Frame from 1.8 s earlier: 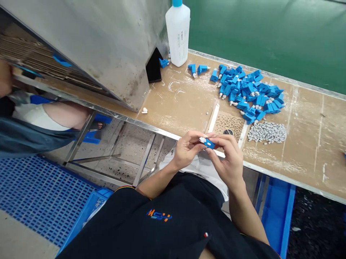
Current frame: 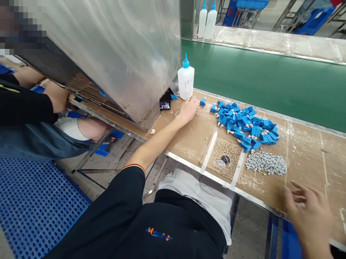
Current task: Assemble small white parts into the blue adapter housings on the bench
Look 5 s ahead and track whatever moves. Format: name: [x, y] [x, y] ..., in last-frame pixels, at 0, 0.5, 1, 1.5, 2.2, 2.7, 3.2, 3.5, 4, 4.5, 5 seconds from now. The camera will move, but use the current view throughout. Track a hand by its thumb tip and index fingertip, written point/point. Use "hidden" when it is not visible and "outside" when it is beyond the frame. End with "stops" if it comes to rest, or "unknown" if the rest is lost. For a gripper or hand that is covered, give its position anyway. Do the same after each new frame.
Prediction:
blue adapter housing: hidden [189, 140] [189, 140] [198, 144] [198, 146] [197, 145] [196, 145] [194, 144] [187, 146] [181, 151] [175, 150]
left hand: [195, 108]/[200, 107] [198, 137]/[199, 140] [194, 141]/[199, 134] [199, 145]/[199, 140] [200, 147]/[200, 142] [199, 146]/[199, 142] [200, 146]/[199, 143] [201, 146]/[199, 142] [199, 148]/[200, 145] [195, 149]/[188, 150] [182, 148]/[186, 144]

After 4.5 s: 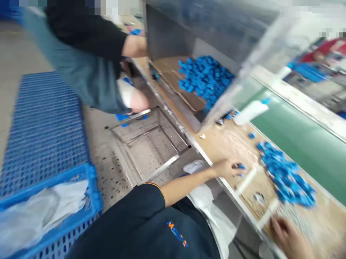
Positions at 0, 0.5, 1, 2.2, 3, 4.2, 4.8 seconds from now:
blue adapter housing: [239, 168] [234, 164] [235, 182] [243, 200] [255, 193] outside outside
left hand: [244, 172]/[244, 171] [249, 168]/[243, 165] [254, 185]/[249, 183] [266, 211]/[265, 205] [291, 210]/[286, 205] [261, 178]/[251, 169] [255, 178]/[244, 172]
right hand: [273, 212]/[272, 221] [272, 203]/[271, 208] [270, 199]/[269, 203] [272, 207]/[267, 209] [278, 204]/[287, 201] [294, 231]/[291, 236] [295, 236]/[290, 238]

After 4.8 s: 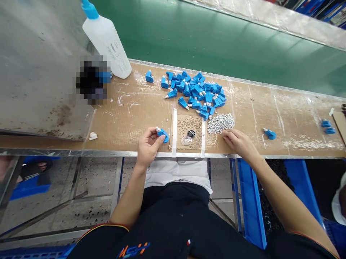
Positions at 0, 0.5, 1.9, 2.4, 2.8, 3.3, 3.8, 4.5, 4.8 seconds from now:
blue adapter housing: [163, 135] [163, 136] [163, 137] [163, 138] [169, 146] [174, 150] [175, 154] [175, 142] [240, 129]
left hand: [166, 135]/[160, 133] [166, 137]/[162, 135] [168, 139]/[163, 135] [167, 140]/[164, 137] [170, 149]/[167, 141] [178, 154]/[176, 146] [178, 157]/[179, 152] [181, 147]/[184, 137] [178, 102]/[176, 99]
right hand: [224, 136]/[223, 140] [222, 136]/[220, 137] [203, 141]/[204, 144] [188, 139]/[190, 144] [180, 146]/[180, 150] [179, 148]/[178, 152] [181, 154]/[179, 158] [177, 148]/[177, 146] [237, 132]/[238, 133]

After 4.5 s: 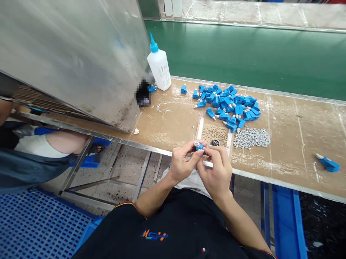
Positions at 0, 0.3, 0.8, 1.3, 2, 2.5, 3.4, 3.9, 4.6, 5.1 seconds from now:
blue adapter housing: [199, 147] [276, 149] [312, 163] stops
blue adapter housing: [201, 104] [201, 105] [189, 122] [189, 144] [190, 145] [190, 146] [190, 146] [199, 153] [199, 155] [199, 161]
left hand: [204, 152]/[208, 144] [206, 112]/[205, 109] [192, 123]/[186, 118] [191, 143]/[190, 137] [190, 144]/[192, 138] [191, 144]/[192, 138] [189, 146]/[193, 140] [199, 155]/[200, 149] [202, 159]/[203, 152] [199, 163]/[201, 156]
right hand: [200, 152]/[200, 151] [272, 152]/[273, 152] [255, 153]/[253, 153] [250, 151]/[245, 155] [244, 151]/[248, 155] [232, 153]/[232, 158] [211, 146]/[213, 151] [202, 152]/[202, 156] [204, 154]/[203, 159] [200, 163]/[200, 158]

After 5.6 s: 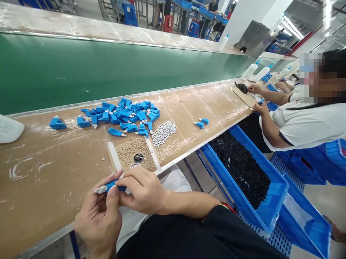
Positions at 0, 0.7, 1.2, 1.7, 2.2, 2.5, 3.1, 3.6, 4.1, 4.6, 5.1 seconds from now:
blue adapter housing: [112, 186] [199, 125] hidden hidden hidden hidden hidden hidden hidden hidden hidden
blue adapter housing: [115, 132] [98, 156] [77, 186] [87, 188] [85, 192] [85, 193] [83, 194] [81, 194] [80, 195] [82, 194] [80, 202]
left hand: [120, 184]/[115, 174] [116, 136]/[120, 133] [84, 176]/[64, 194] [98, 180]/[79, 194] [91, 184]/[78, 198] [91, 185]/[78, 199] [88, 187]/[78, 200] [84, 189]/[78, 199] [82, 189]/[74, 194] [83, 189]/[83, 184] [80, 198]/[84, 191]
right hand: [113, 191]/[112, 190] [191, 126]/[195, 129] [162, 143]/[162, 146] [166, 148]/[165, 150] [174, 151]/[169, 151] [168, 151]/[167, 152] [169, 151]/[170, 152] [154, 156]/[157, 160] [139, 164]/[147, 163] [135, 166]/[139, 168] [123, 172]/[133, 171]

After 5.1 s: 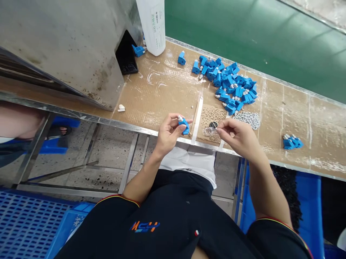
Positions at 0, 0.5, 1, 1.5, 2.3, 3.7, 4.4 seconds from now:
blue adapter housing: [184, 126] [210, 143] [218, 144] [214, 143] [218, 150] outside outside
left hand: [188, 124]/[183, 120] [208, 141]/[202, 134] [215, 145]/[208, 137] [214, 145]/[209, 139] [210, 149]/[210, 140] unknown
right hand: [214, 129]/[218, 134] [227, 135]/[226, 143] [216, 141]/[215, 145] [211, 140]/[212, 145] [208, 149]/[209, 146] [342, 146]/outside [274, 146]/[274, 146]

